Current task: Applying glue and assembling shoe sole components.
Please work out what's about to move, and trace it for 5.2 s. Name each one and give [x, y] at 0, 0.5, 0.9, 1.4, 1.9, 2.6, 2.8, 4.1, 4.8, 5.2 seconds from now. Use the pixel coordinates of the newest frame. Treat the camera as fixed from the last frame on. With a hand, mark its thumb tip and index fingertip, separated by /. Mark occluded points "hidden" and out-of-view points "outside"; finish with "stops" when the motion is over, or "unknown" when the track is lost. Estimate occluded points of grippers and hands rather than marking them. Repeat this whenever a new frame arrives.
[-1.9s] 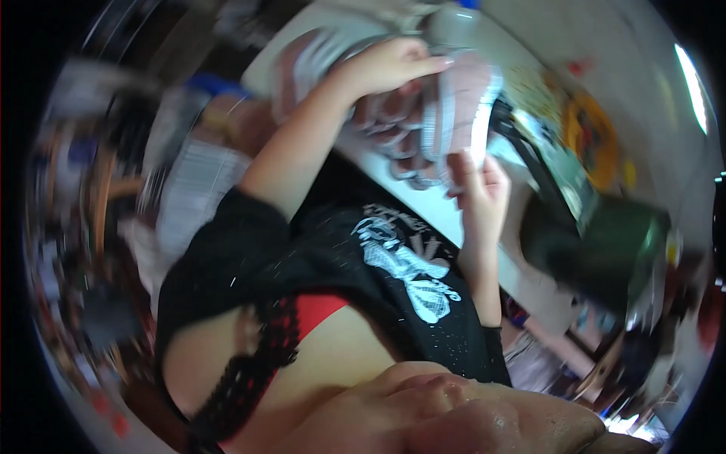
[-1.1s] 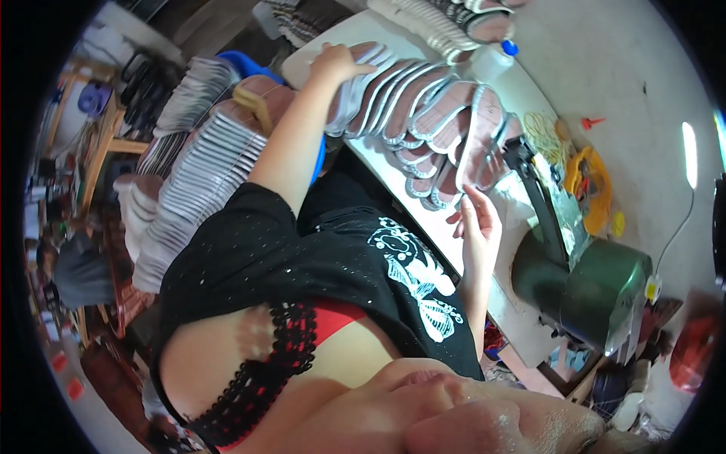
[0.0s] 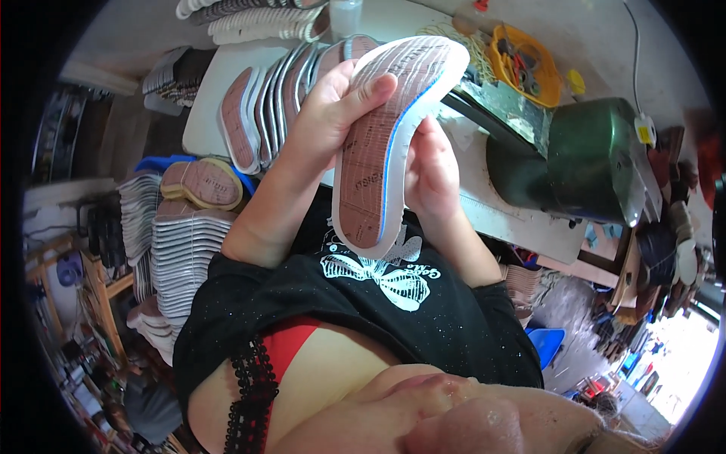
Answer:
pink insole with silver edging: [386, 136] [389, 123] [388, 130] [400, 111] [422, 92] [424, 72] [421, 69] [369, 95] [415, 109] [414, 88]
left hand: [392, 82]/[400, 70] [406, 123]/[386, 77] [417, 128]/[407, 76] [407, 62]/[410, 51] [434, 48]/[435, 45] [441, 28]/[426, 9] [429, 59]/[431, 53] [421, 76]/[406, 84] [435, 56]/[400, 60] [442, 65]/[434, 61]
right hand: [435, 141]/[393, 98] [401, 140]/[396, 134] [394, 168]/[384, 161] [423, 101]/[423, 125] [445, 109]/[437, 116] [433, 89]/[419, 89] [440, 81]/[423, 82] [452, 80]/[432, 84] [444, 108]/[427, 105] [427, 108]/[411, 105]

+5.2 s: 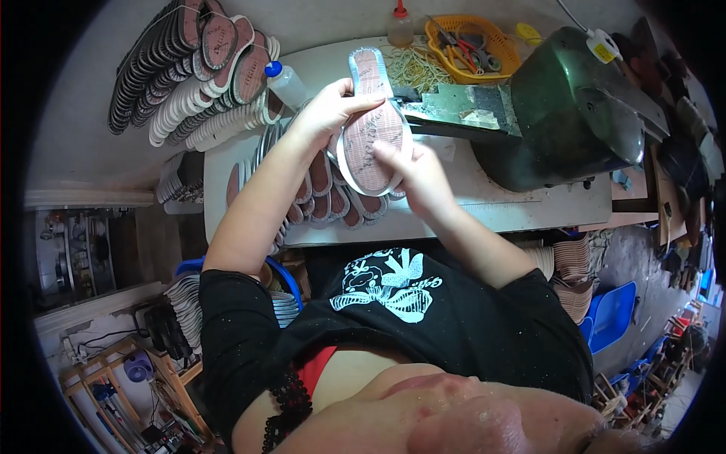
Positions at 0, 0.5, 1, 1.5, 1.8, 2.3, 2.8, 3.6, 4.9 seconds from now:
pink insole with silver edging: [372, 127] [370, 115] [356, 106] [349, 147] [372, 157] [384, 143] [375, 127] [337, 146] [337, 146]
pink insole with silver edging: [260, 235] [260, 235] [260, 235] [260, 235] [260, 235] [260, 235] [260, 235] [223, 214] [375, 160]
left hand: [381, 96]/[377, 93] [379, 110]/[391, 84] [368, 96]/[359, 94] [373, 114]/[356, 125] [383, 118]/[360, 143] [372, 113]/[356, 135] [343, 81]/[335, 109] [235, 188]/[193, 181] [384, 169]/[363, 126]
right hand: [381, 145]/[371, 147] [378, 126]/[368, 136] [386, 115]/[369, 125] [392, 115]/[380, 125] [370, 150]/[370, 148] [389, 141]/[381, 153] [395, 128]/[387, 141] [374, 226]/[374, 209] [384, 188]/[381, 174]

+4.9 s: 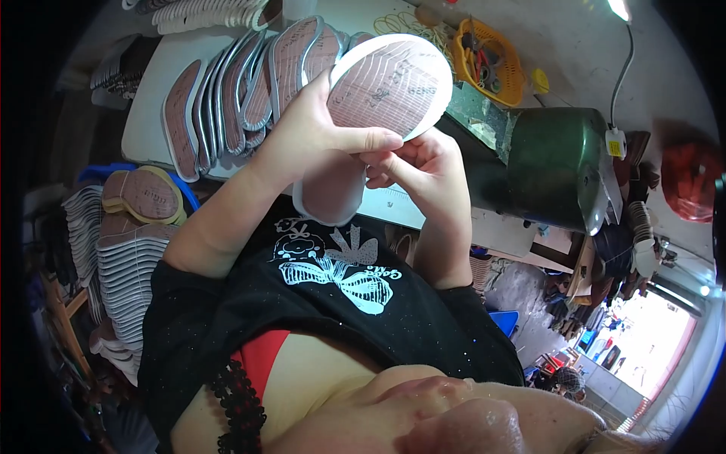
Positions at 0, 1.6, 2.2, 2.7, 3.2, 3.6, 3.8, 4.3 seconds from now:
pink insole with silver edging: [369, 119] [399, 77] [392, 67] [380, 61] [338, 62] [325, 84] [330, 111] [382, 116]
left hand: [391, 137]/[380, 80] [398, 28]/[379, 35] [391, 61]/[389, 44] [390, 61]/[371, 43] [385, 67]/[357, 59] [386, 73]/[354, 77] [396, 76]/[363, 89] [409, 55]/[354, 70]
right hand: [375, 156]/[372, 138] [398, 110]/[381, 110] [407, 84]/[386, 79] [411, 85]/[381, 82] [410, 82]/[386, 82] [408, 83]/[386, 82] [408, 84]/[390, 87] [389, 137]/[379, 130]

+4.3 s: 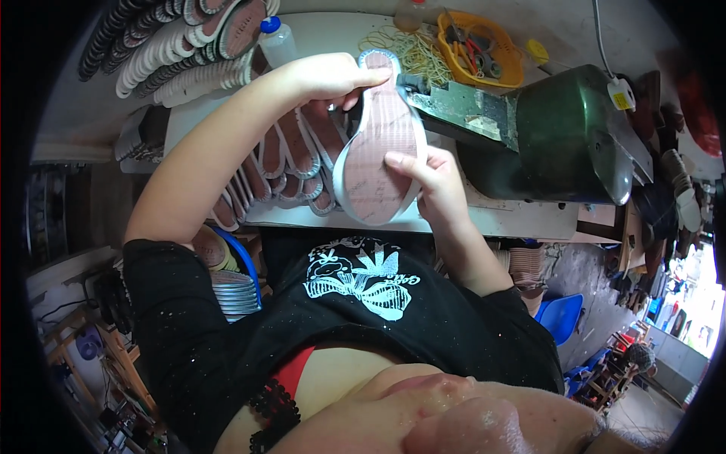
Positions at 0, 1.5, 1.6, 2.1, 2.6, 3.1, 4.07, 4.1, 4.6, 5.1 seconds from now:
pink insole with silver edging: [381, 142] [372, 86] [369, 85] [334, 106] [364, 143] [394, 143] [320, 122] [307, 123] [275, 136] [275, 136]
pink insole with silver edging: [223, 212] [223, 212] [223, 212] [223, 212] [223, 212] [223, 212] [223, 212] [223, 212] [195, 198] [359, 162]
left hand: [391, 75]/[346, 104] [376, 79]/[371, 68] [374, 79]/[366, 72] [363, 90]/[347, 91] [377, 104]/[350, 115] [378, 108]/[349, 126] [227, 80]/[237, 102] [209, 98]/[218, 115] [212, 173]/[180, 163] [328, 120]/[306, 90]
right hand: [392, 160]/[383, 155] [391, 108]/[368, 112] [392, 106]/[369, 113] [396, 102]/[375, 107] [399, 101]/[381, 110] [388, 120]/[375, 127] [364, 136]/[354, 147] [350, 139]/[342, 148] [364, 198]/[363, 190] [393, 212]/[381, 201]

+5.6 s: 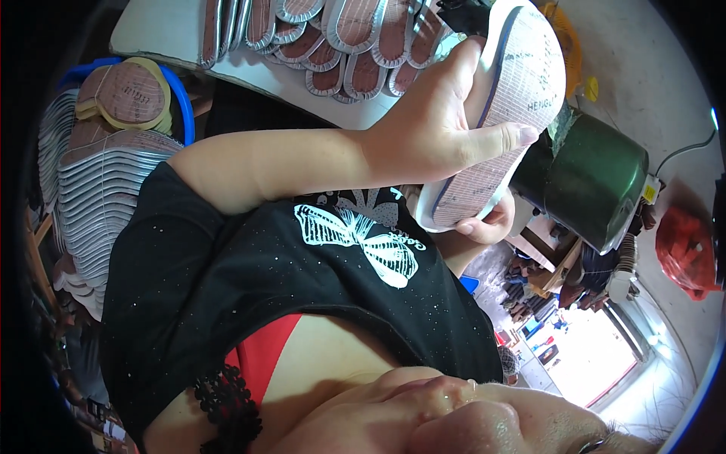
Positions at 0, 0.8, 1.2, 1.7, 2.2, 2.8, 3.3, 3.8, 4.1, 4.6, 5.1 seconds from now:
pink insole with silver edging: [499, 119] [477, 119] [478, 57] [470, 102] [474, 66] [472, 39] [484, 36] [502, 39] [512, 26] [507, 4] outside
left hand: [519, 138]/[516, 64] [530, 75]/[533, 60] [508, 60]/[504, 24] [516, 110]/[513, 52] [494, 97]/[500, 19] [495, 30]/outside outside outside outside [499, 3]/outside outside
right hand: [466, 228]/[465, 187] [509, 89]/[517, 51] [498, 81]/[478, 83] [486, 124]/[466, 117] [486, 84]/[475, 72] [443, 61]/[433, 75] [464, 88]/[443, 82] [495, 82]/[465, 68] [499, 52]/[477, 33] [520, 37]/[487, 17] [525, 39]/[493, 14]

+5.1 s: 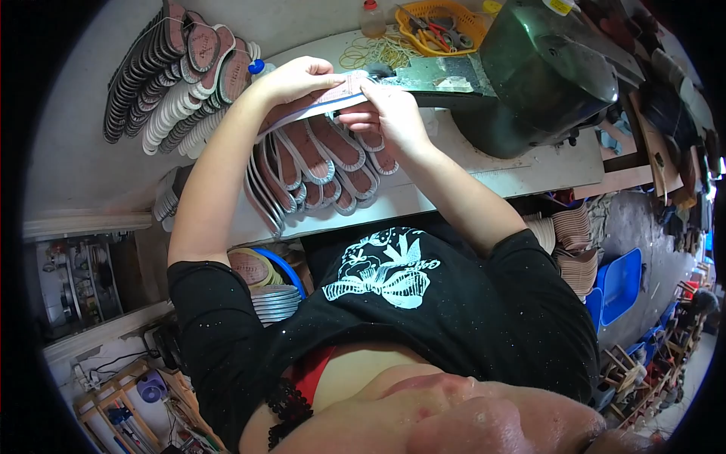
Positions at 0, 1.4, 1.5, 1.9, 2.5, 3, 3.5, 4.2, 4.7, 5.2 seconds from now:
pink insole with silver edging: [318, 102] [352, 106] [352, 104] [349, 97] [337, 84] [326, 95] [332, 133] [371, 121] [368, 105] [330, 127]
left hand: [345, 82]/[327, 93] [350, 77]/[338, 80] [352, 83]/[342, 84] [345, 74]/[326, 74] [341, 78]/[342, 71] [341, 85]/[329, 90] [350, 89]/[335, 105] [353, 103]/[324, 124] [346, 66]/[330, 87] [306, 146]/[280, 154]
right hand: [368, 83]/[351, 90] [357, 107]/[351, 108] [357, 104]/[351, 104] [350, 126]/[342, 135] [359, 90]/[341, 102] [362, 86]/[342, 97] [359, 90]/[350, 105] [382, 130]/[380, 146] [393, 118]/[388, 139] [347, 149]/[362, 161]

